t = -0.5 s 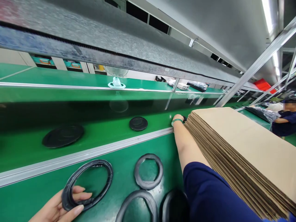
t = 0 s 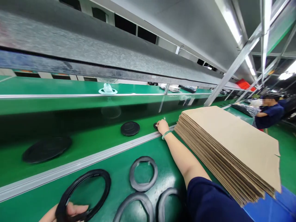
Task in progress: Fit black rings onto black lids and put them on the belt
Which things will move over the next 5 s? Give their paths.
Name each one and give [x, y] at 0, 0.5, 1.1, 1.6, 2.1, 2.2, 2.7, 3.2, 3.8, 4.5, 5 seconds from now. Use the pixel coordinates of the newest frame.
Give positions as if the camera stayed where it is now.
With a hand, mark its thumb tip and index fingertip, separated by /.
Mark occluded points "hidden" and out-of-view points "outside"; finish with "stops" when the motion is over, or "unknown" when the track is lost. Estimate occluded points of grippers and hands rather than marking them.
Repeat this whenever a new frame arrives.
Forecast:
black plastic ring: hidden [97, 187] [91, 191] [92, 190] [93, 190] [93, 190] [93, 191] [94, 192] [94, 193] [93, 197] [91, 199]
round black lid: [158, 126] [136, 131] [91, 192] [93, 191] [94, 190] [94, 191] [94, 192] [95, 192] [95, 193] [93, 197] [91, 199]
right hand: [156, 124]/[158, 124] [135, 130]/[134, 129] [95, 192]/[97, 192] [95, 194]/[100, 194] [95, 195]/[98, 197] [96, 194]/[98, 196] [95, 194]/[98, 190] [98, 195]/[99, 195] [97, 195]/[92, 190] [98, 183]/[101, 178] [97, 190]/[98, 180]

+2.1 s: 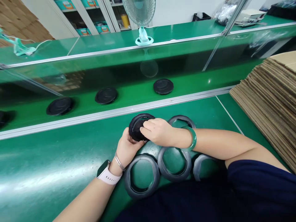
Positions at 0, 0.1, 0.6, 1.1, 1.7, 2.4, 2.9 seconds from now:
left hand: [147, 140]/[137, 130] [148, 140]/[137, 130] [148, 141]/[137, 131] [148, 142]/[137, 134] [148, 142]/[137, 133] [141, 136]/[136, 127] [138, 134]/[135, 130]
right hand: [143, 131]/[145, 133] [144, 131]/[146, 132] [144, 131]/[145, 128] [145, 131]/[146, 131] [144, 131]/[141, 127] [144, 124]/[146, 121] [144, 128]/[144, 122]

